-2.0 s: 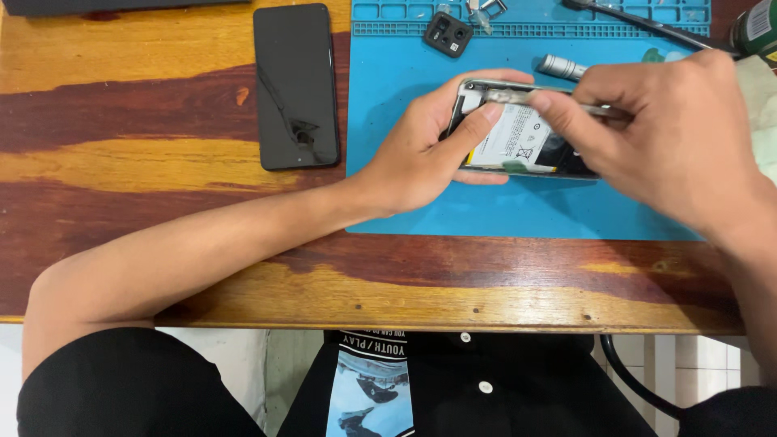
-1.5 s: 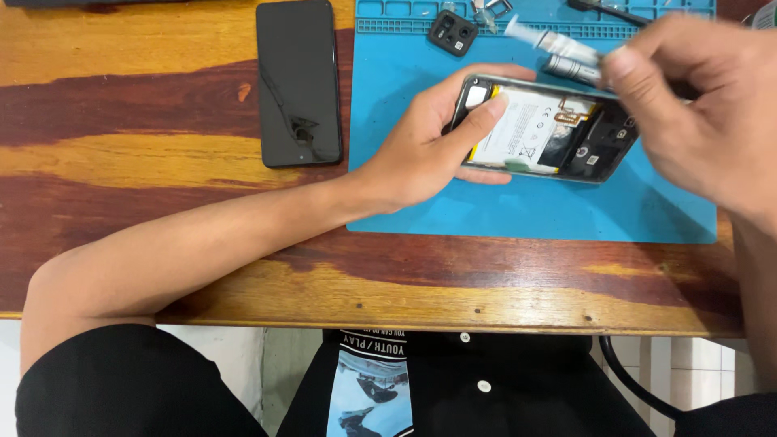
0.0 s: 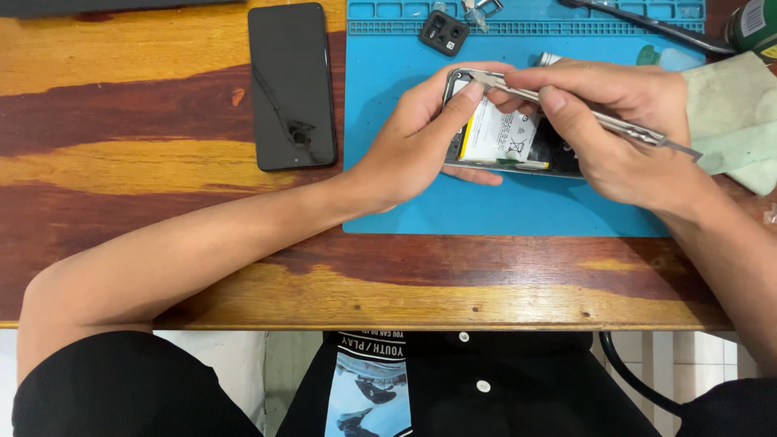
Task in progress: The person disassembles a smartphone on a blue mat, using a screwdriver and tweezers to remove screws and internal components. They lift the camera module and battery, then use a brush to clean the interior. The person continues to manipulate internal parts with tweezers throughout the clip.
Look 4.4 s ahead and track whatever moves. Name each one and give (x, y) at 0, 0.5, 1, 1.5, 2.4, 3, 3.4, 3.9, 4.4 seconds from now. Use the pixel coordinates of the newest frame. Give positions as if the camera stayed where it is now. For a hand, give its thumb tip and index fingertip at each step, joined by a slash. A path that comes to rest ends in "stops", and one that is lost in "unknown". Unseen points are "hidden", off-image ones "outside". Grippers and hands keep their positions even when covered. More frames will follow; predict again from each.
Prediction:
metal pry tool: (585, 114) (586, 115) (581, 114) (586, 114) (571, 125) (568, 127) (567, 141) (547, 149) (532, 158)
left hand: (474, 88)/(512, 72) (476, 88)/(517, 72) (478, 85)/(519, 70) (479, 92)/(516, 71) (448, 46)/(524, 66) (448, 54)/(516, 75) (452, 58)/(519, 77) stops
right hand: (547, 92)/(520, 76) (541, 92)/(510, 78) (539, 90)/(510, 75) (541, 90)/(514, 79) (524, 117)/(508, 99) (528, 122)/(507, 94) (527, 137)/(509, 110) (519, 147)/(496, 124) (516, 152)/(488, 124)

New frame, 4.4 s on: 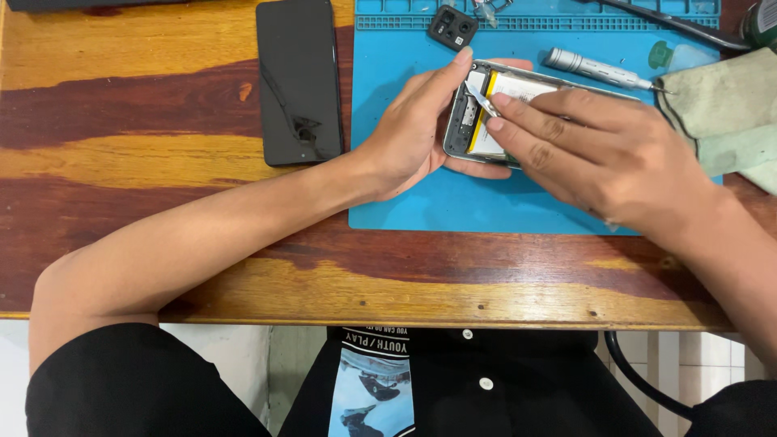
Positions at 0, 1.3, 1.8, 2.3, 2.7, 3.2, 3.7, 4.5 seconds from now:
metal pry tool: (541, 153) (533, 156) (532, 152) (535, 158) (554, 144) (587, 109) stops
right hand: (524, 147)/(496, 119) (513, 143)/(489, 114) (513, 139)/(492, 107) (512, 138)/(495, 116) (520, 138)/(502, 112) (535, 100)/(518, 84) (537, 107)/(518, 90) (532, 104)/(514, 91)

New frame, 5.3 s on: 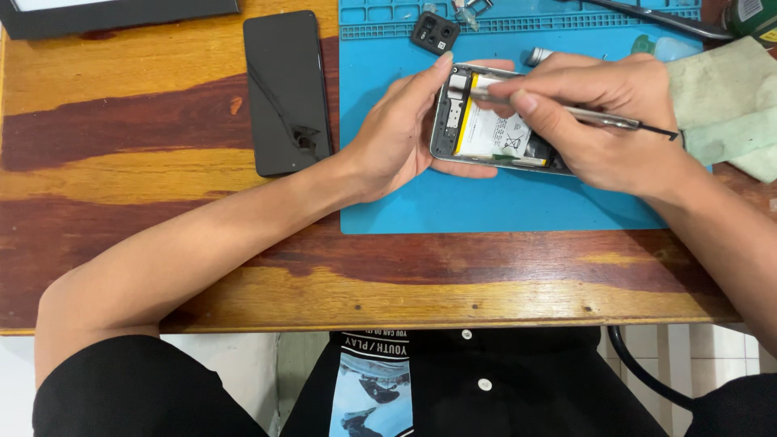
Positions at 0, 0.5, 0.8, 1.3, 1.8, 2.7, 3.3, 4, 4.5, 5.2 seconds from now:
metal pry tool: (565, 112) (566, 106) (563, 107) (563, 107) (560, 114) (557, 113) (558, 120) (560, 120) (562, 120) (555, 126)
right hand: (516, 99)/(499, 89) (513, 93)/(497, 84) (517, 98)/(501, 87) (516, 100)/(500, 90) (515, 105)/(497, 94) (510, 105)/(491, 95) (512, 108)/(494, 102) (515, 110)/(498, 105) (512, 117)/(496, 109) (506, 121)/(488, 110)

